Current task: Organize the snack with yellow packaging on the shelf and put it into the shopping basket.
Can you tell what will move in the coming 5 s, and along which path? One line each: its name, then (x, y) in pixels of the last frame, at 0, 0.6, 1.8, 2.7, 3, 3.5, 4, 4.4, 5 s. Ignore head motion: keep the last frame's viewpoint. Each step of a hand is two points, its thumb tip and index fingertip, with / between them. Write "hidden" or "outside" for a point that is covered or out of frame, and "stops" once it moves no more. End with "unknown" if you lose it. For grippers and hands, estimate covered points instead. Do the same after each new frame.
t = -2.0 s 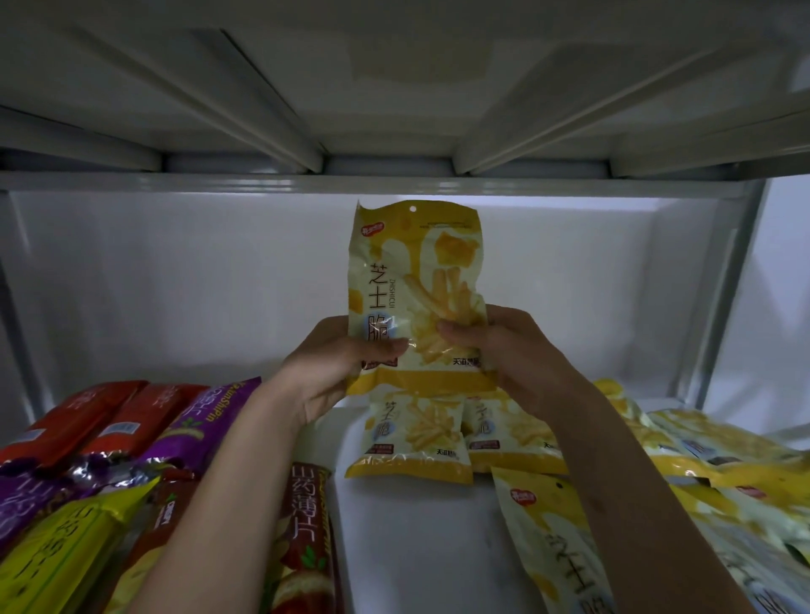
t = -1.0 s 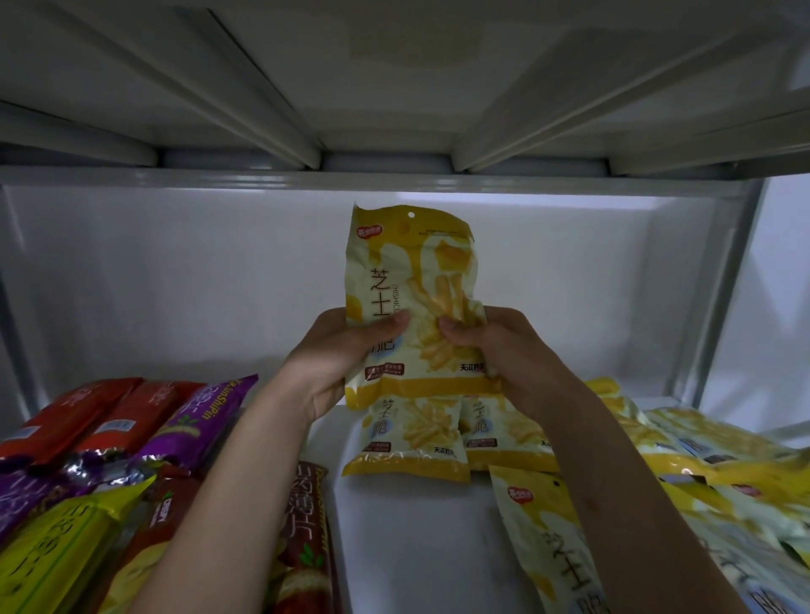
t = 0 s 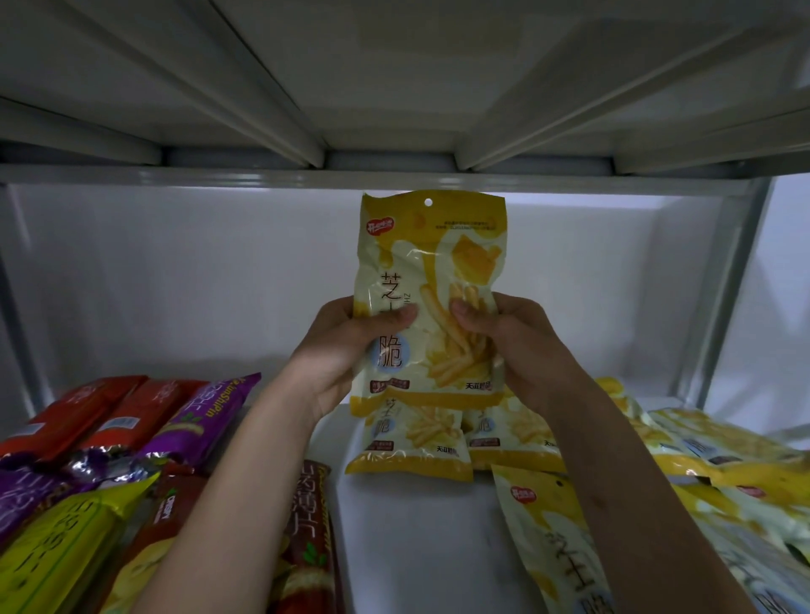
yellow cheese crisp snack bag: (429, 301) (438, 317) (435, 348) (440, 350) (420, 324) (424, 325) (436, 304) stops
left hand: (414, 317)/(416, 310) (414, 313)/(421, 312) (402, 298)/(407, 302) (410, 309)/(415, 306) (398, 295)/(397, 294) (410, 324)/(410, 310) (424, 337)/(421, 323) (418, 343)/(422, 330) (415, 365)/(417, 331)
right hand: (453, 305)/(446, 306) (447, 310)/(445, 301) (459, 297)/(449, 286) (468, 281)/(470, 281) (439, 324)/(426, 305) (435, 326)/(427, 311) (446, 316)/(442, 308) (442, 321)/(438, 322) (444, 352)/(437, 336)

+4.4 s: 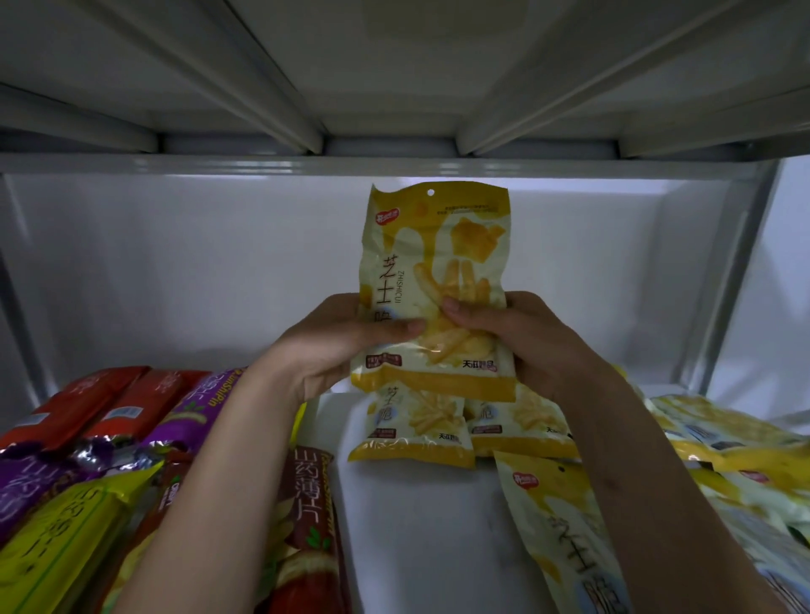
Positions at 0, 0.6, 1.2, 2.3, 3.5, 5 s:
yellow cheese crisp snack bag: (433, 290) (435, 288) (437, 335) (447, 529) (430, 521) (430, 521)
yellow cheese crisp snack bag: (414, 424) (414, 424) (414, 424) (414, 424) (414, 374) (413, 276)
left hand: (420, 330)/(424, 317) (416, 352)/(419, 318) (414, 335)/(416, 338) (398, 465)/(343, 487) (395, 393)/(376, 406) (395, 310)/(400, 300)
right hand: (444, 307)/(440, 309) (446, 338)/(439, 323) (457, 309)/(455, 304) (484, 462)/(514, 486) (432, 385)/(457, 389) (449, 311)/(432, 306)

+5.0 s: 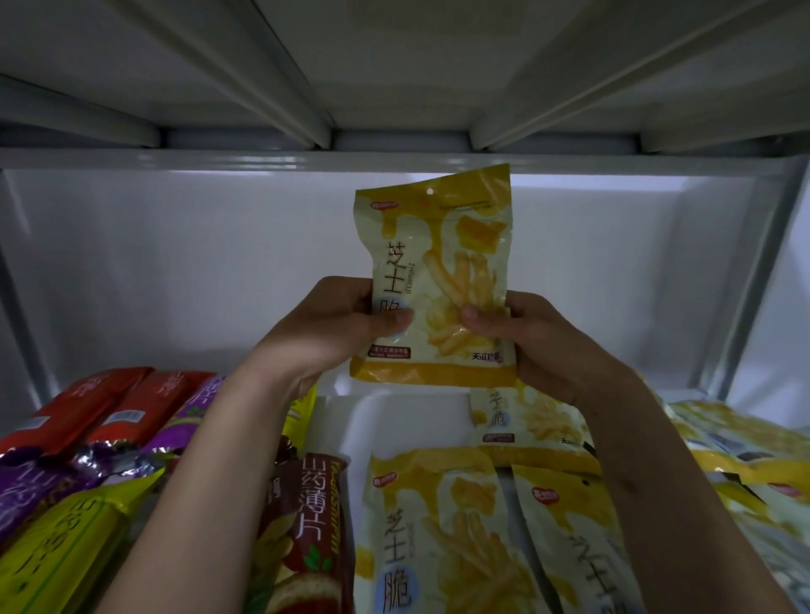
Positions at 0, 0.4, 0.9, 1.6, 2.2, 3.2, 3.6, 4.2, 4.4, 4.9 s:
yellow cheese crisp snack bag: (434, 281) (433, 280) (443, 273) (440, 276) (438, 279) (439, 284) (443, 295) (445, 320) (438, 320) (447, 301)
left hand: (409, 313)/(413, 303) (422, 306)/(420, 301) (423, 296)/(423, 294) (425, 302)/(426, 289) (414, 273)/(420, 267) (413, 265)/(413, 254) (410, 258)/(413, 249) (418, 278)/(421, 269) (411, 261)/(413, 257) (426, 266)/(423, 258)
right hand: (466, 316)/(447, 309) (464, 325)/(442, 313) (464, 308)/(447, 304) (469, 284)/(452, 288) (476, 271)/(456, 263) (476, 271)/(461, 259) (473, 271)/(464, 264) (471, 269)/(469, 256) (463, 273)/(462, 259) (471, 303)/(459, 294)

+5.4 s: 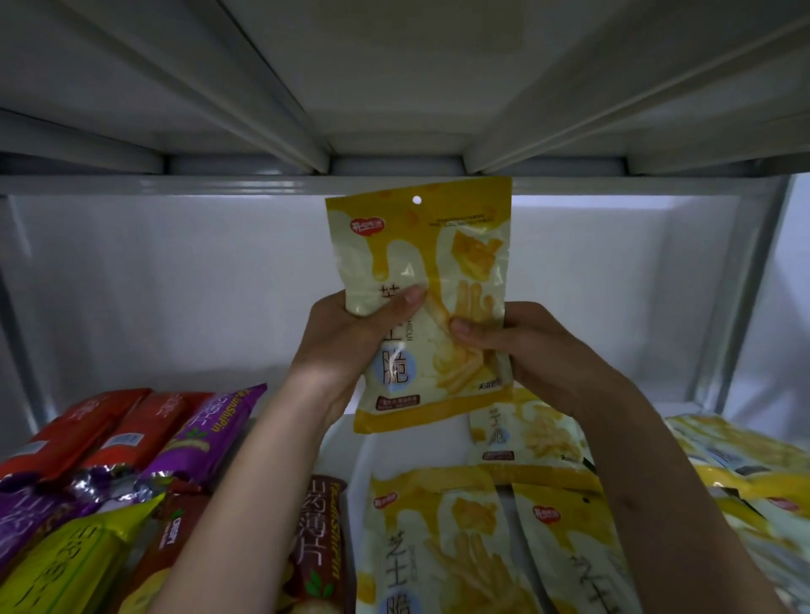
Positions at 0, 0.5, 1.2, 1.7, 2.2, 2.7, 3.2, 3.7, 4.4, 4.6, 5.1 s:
yellow cheese crisp snack bag: (428, 304) (433, 294) (442, 290) (437, 293) (439, 292) (444, 291) (438, 299) (438, 301) (445, 320) (450, 317) (442, 333)
left hand: (418, 297)/(415, 292) (428, 337)/(425, 319) (438, 342)/(424, 319) (435, 334)/(426, 318) (415, 304)/(425, 305) (418, 313)/(420, 324) (424, 318)/(422, 302) (430, 323)/(429, 313) (434, 328)/(437, 310) (420, 297)/(434, 303) (412, 298)/(418, 292)
right hand: (459, 328)/(442, 323) (456, 332)/(445, 320) (457, 330)/(448, 321) (460, 322)/(452, 331) (465, 315)/(453, 319) (465, 316)/(450, 314) (461, 319)/(447, 312) (464, 314)/(448, 304) (475, 291)/(461, 285) (471, 296)/(458, 290) (474, 288)/(463, 287)

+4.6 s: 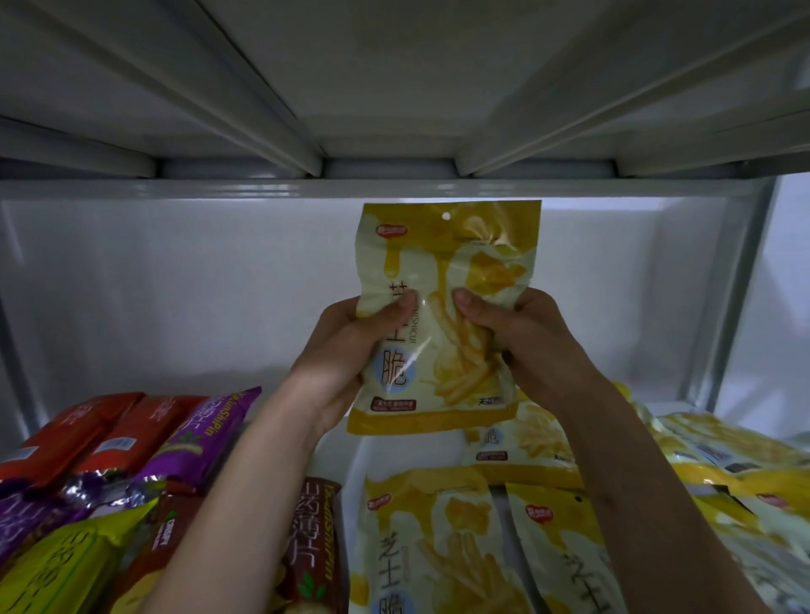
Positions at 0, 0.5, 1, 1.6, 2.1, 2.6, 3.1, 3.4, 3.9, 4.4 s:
yellow cheese crisp snack bag: (440, 318) (432, 334) (421, 361) (417, 332) (393, 357) (398, 422) (396, 454) (406, 453) stops
left hand: (411, 299)/(426, 305) (403, 299)/(410, 293) (384, 279)/(393, 275) (394, 294)/(398, 295) (388, 340)/(378, 334) (397, 403)/(325, 357) (399, 426)/(370, 405) (406, 396)/(382, 373) (476, 355)/(476, 358) (509, 407)/(506, 417)
right hand: (462, 298)/(450, 292) (465, 290)/(454, 288) (448, 298)/(444, 297) (444, 317)/(438, 313) (398, 367)/(432, 323) (390, 414)/(424, 396) (390, 443)/(430, 447) (440, 370)/(461, 355) (557, 354)/(561, 365) (534, 407)/(585, 409)

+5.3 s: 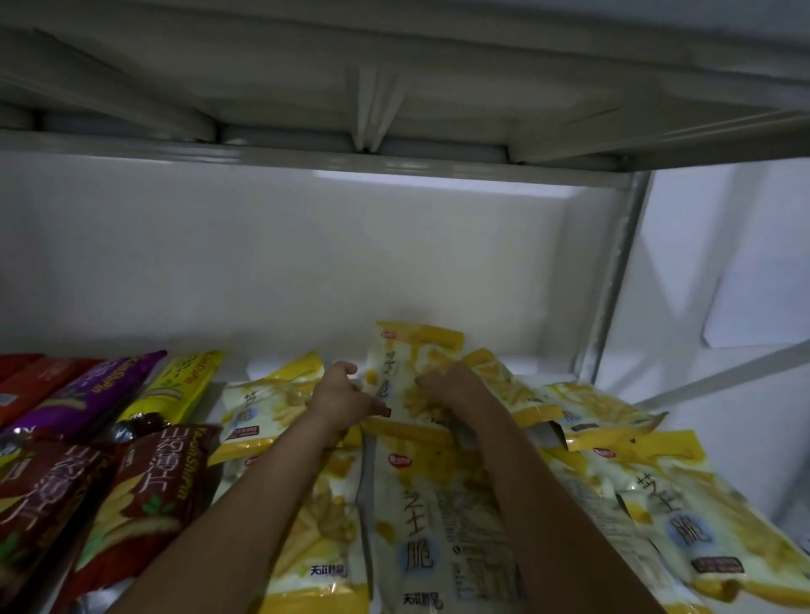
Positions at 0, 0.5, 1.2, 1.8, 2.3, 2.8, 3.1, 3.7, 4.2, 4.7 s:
yellow cheese crisp snack bag: (413, 382) (402, 324) (389, 280) (380, 277) (369, 281) (375, 283) (363, 273) (377, 258) (381, 260) (361, 258)
left hand: (392, 414)/(359, 375) (385, 344)/(364, 336) (362, 286)/(368, 284) (356, 276)/(360, 271) (341, 265)/(351, 265) (356, 277)/(359, 274) (357, 275)/(360, 272) (361, 291)/(361, 284) (364, 295)/(359, 282) (355, 275)/(355, 269)
right hand: (423, 379)/(433, 392) (416, 319)/(431, 325) (398, 279)/(401, 278) (388, 272)/(388, 269) (384, 268)/(386, 263) (379, 273)/(385, 264) (385, 288)/(388, 274) (383, 278)/(387, 278) (384, 288)/(389, 278) (381, 284)/(384, 281)

